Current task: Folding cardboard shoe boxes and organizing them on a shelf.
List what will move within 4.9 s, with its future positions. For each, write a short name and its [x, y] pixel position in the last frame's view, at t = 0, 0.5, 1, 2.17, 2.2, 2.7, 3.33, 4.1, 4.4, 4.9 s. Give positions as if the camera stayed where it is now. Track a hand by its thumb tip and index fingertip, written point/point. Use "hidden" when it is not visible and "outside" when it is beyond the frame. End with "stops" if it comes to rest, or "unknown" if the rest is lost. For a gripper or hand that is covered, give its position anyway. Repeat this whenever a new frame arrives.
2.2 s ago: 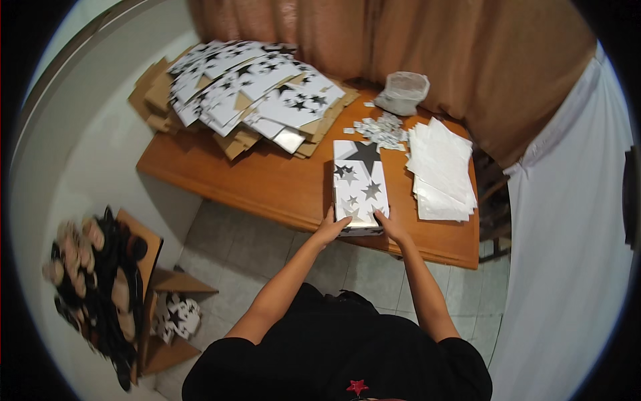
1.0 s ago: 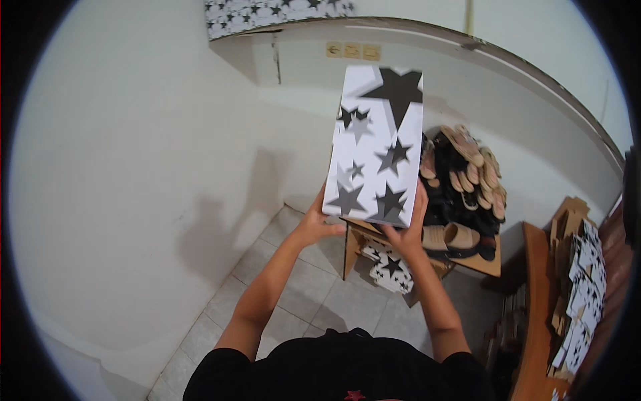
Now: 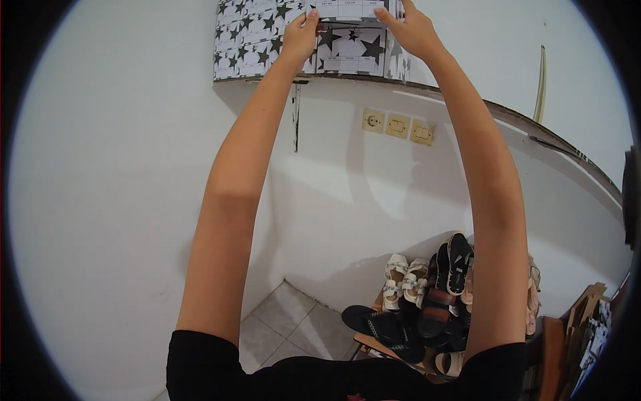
star-patterned shoe box: [353, 10] [359, 17] [365, 18] hidden hidden hidden hidden hidden hidden hidden
left hand: [318, 9]/[322, 20] [329, 18]/[323, 19] [337, 23]/[326, 22] [562, 385]/[563, 382] unknown
right hand: [380, 10]/outside [382, 14]/[405, 26] [382, 19]/[403, 30] unknown

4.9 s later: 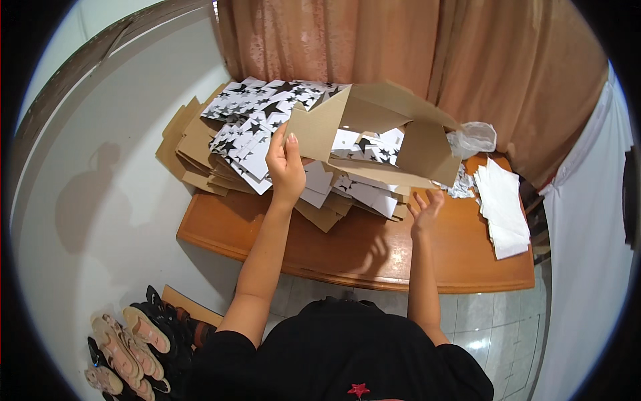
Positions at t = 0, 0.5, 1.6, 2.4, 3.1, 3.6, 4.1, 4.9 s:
star-patterned shoe box: [373, 138] [434, 216] [451, 240] [449, 243] [449, 244] [449, 244] [448, 243] [442, 249]
left hand: [292, 134]/[296, 120] [376, 185]/[385, 175] [376, 237]/[380, 230] [413, 242]/[398, 228] [423, 260]/[410, 227] [425, 258]/[408, 217] [447, 276]/[434, 236] [441, 288]/[434, 250]
right hand: [437, 192]/[434, 187] [467, 258]/[466, 258] [503, 253]/[507, 244] [488, 255]/[492, 251] [486, 250]/[498, 233] [482, 254]/[486, 237] [487, 256]/[497, 244] [462, 257]/[480, 237]

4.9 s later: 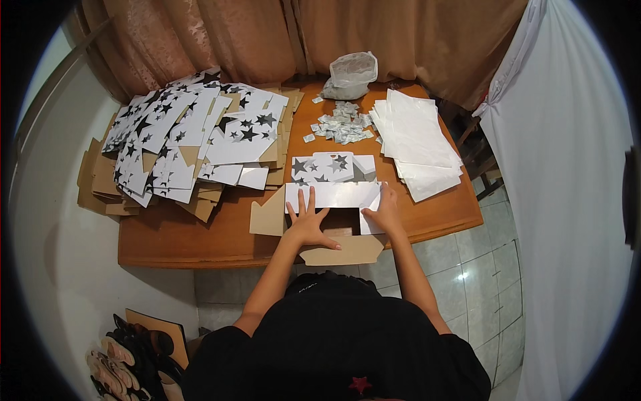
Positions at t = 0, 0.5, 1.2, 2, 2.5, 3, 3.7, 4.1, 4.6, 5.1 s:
star-patterned shoe box: [334, 208] [327, 205] [327, 204] [330, 202] [330, 202] [334, 206] [344, 169] [344, 181] [336, 165] [326, 147]
left hand: [336, 253]/[326, 210] [312, 220]/[297, 199] [317, 232]/[312, 217] [308, 251]/[310, 220] [310, 211]/[291, 189] [301, 212]/[280, 201] [328, 197]/[287, 169] [367, 226]/[379, 214] [309, 195]/[298, 176] [291, 190]/[284, 171]
right hand: [364, 210]/[381, 182] [357, 209]/[380, 179] [353, 208]/[373, 178] [366, 192]/[377, 178] [360, 206]/[372, 180] [368, 201]/[386, 183] [370, 193]/[378, 181] [388, 183]/[380, 185] [379, 179]/[376, 177] [361, 164]/[372, 145]

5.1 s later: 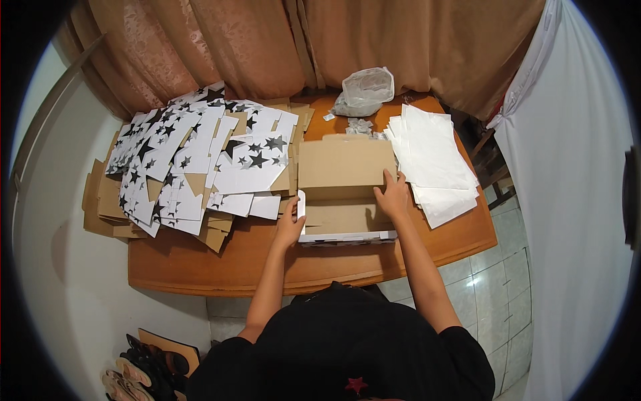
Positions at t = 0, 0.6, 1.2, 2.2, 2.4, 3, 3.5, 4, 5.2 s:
white tissue paper sheet: [433, 153] [433, 153] [436, 151] [361, 179] [355, 193] [350, 194] [346, 188] [343, 189] [341, 196]
left hand: [304, 217]/[297, 197] [373, 202]/[361, 181] [416, 183]/[406, 174] [333, 202]/[333, 191] [325, 213]/[321, 202] [324, 230]/[311, 205] [367, 226]/[361, 223] [374, 226]/[359, 235] [387, 186]/[380, 171]
right hand: [377, 189]/[388, 169] [417, 190]/[421, 174] [436, 179]/[437, 179] [394, 199]/[394, 190] [371, 191]/[370, 176] [356, 190]/[350, 174] [358, 183]/[349, 168] [358, 188]/[351, 170] [388, 152]/[389, 149]

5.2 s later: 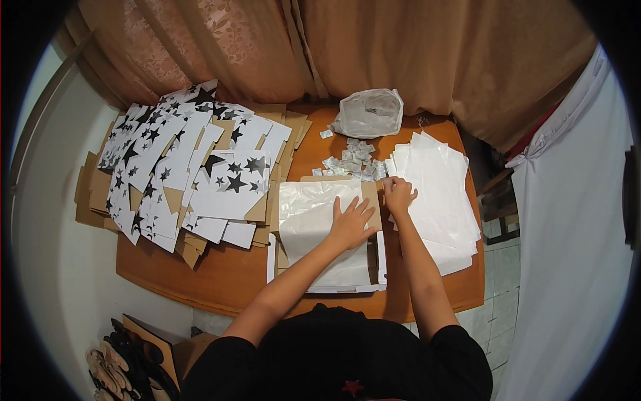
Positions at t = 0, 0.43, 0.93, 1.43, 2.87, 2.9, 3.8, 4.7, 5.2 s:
star-patterned shoe box: [325, 246] [325, 246] [325, 246] [325, 246] [325, 246] [325, 246] [325, 246] [329, 264] [328, 271]
white tissue paper sheet: [322, 233] [325, 236] [327, 229] [328, 229] [326, 253] [327, 253] [330, 264] [332, 268] hidden
small silica gel packet: [387, 181] [365, 203] [331, 264] [331, 264] hidden hidden hidden hidden hidden
left hand: [375, 230]/[372, 210] [321, 209]/[319, 193] [295, 205]/[285, 196] [295, 203]/[289, 196] [296, 236]/[299, 231] [302, 238]/[304, 233] [310, 262]/[310, 254] [258, 233]/[269, 222] [290, 286]/[277, 276]
right hand: [388, 185]/[390, 181] [366, 211]/[365, 197] [367, 203]/[385, 186] [366, 218]/[372, 213] [366, 238]/[368, 234] [364, 241]/[367, 235] [358, 245]/[362, 238] [419, 236]/[391, 241] [357, 291]/[370, 261]

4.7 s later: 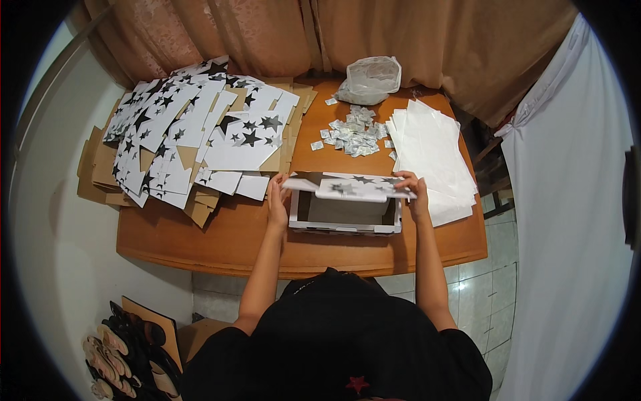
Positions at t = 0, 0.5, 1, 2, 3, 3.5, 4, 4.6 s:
star-patterned shoe box: [347, 203] [345, 209] [344, 185] [350, 168] [349, 165] [349, 164] [347, 162] [345, 202]
left hand: [275, 180]/[284, 174] [306, 233]/[293, 222] [306, 197]/[285, 191] [334, 203]/[334, 189] [332, 193]/[328, 177] [339, 188]/[333, 176] [338, 189]/[333, 178] [332, 216]/[314, 212]
right hand: [424, 179]/[399, 187] [371, 234]/[382, 204] [362, 203]/[377, 185] [367, 191]/[377, 175] [361, 194]/[371, 179] [347, 191]/[352, 179] [349, 185]/[359, 173] [371, 197]/[377, 195]

